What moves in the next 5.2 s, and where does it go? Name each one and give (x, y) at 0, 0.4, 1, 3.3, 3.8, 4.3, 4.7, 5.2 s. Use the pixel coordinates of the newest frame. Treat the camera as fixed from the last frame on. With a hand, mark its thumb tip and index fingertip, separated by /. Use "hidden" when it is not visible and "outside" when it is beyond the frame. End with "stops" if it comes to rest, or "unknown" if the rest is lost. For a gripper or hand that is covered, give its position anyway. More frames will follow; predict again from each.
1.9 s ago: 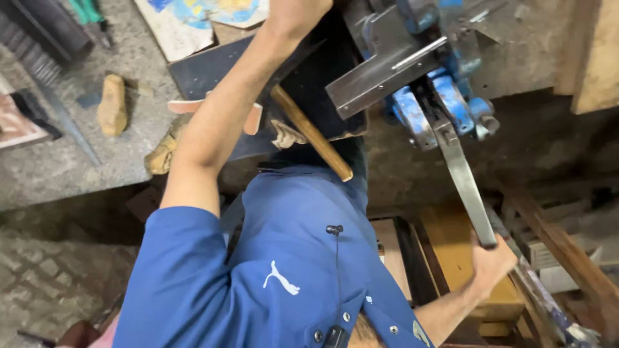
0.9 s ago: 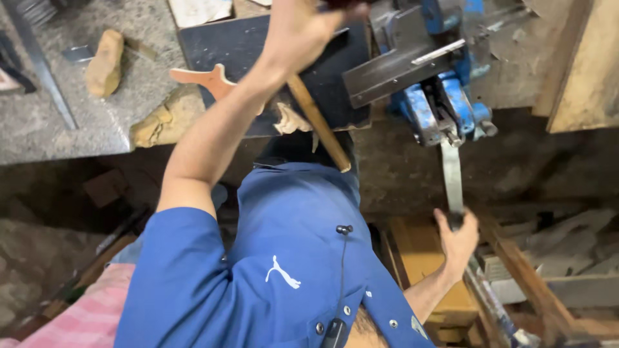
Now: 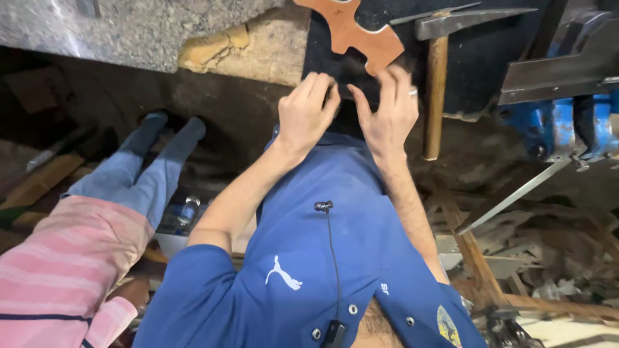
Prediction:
bent dark steel strip: hidden (349, 48) (349, 47) hidden hidden hidden outside (342, 48)
wooden-handled hammer: (437, 72) (437, 72) (437, 72) hidden hidden (471, 60) (441, 79) (440, 75)
orange shaped template: (348, 31) (349, 26) (349, 26) (350, 18) (350, 18) (350, 18) (350, 18) (347, 24)
left hand: (336, 88)/(331, 87) (337, 70)/(332, 74) (338, 68)/(333, 64) unknown
right hand: (354, 86)/(379, 69) (360, 68)/(378, 40) (361, 71)/(375, 49) unknown

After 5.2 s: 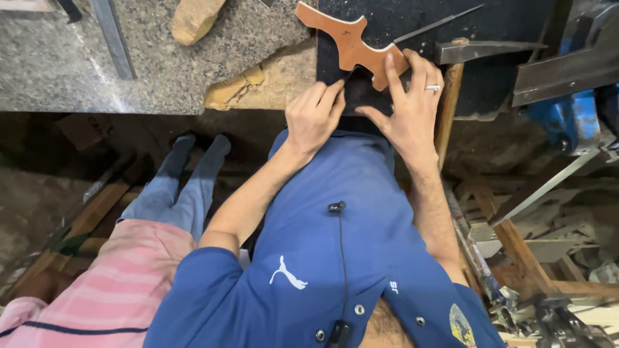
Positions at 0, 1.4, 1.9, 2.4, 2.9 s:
bent dark steel strip: (352, 72) (360, 67) (360, 66) (390, 81) (435, 100)
left hand: (342, 92)/(341, 84) (343, 84)/(348, 65) (345, 84)/(348, 64) (381, 116)/(375, 77) (412, 129)/(419, 106)
right hand: (361, 109)/(388, 56) (371, 85)/(388, 60) (371, 83)/(387, 58) (408, 92)/(418, 75) (442, 114)/(456, 92)

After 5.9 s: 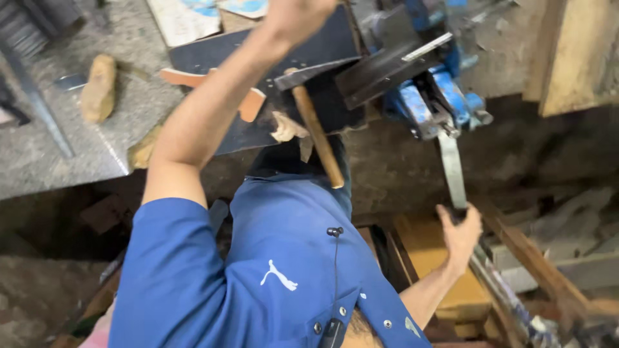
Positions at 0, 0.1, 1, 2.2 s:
bent dark steel strip: hidden hidden (218, 95) (228, 103)
right hand: (446, 204)/(463, 203) (460, 187)/(480, 183) (246, 116)/(249, 91) (248, 115)/(245, 98)

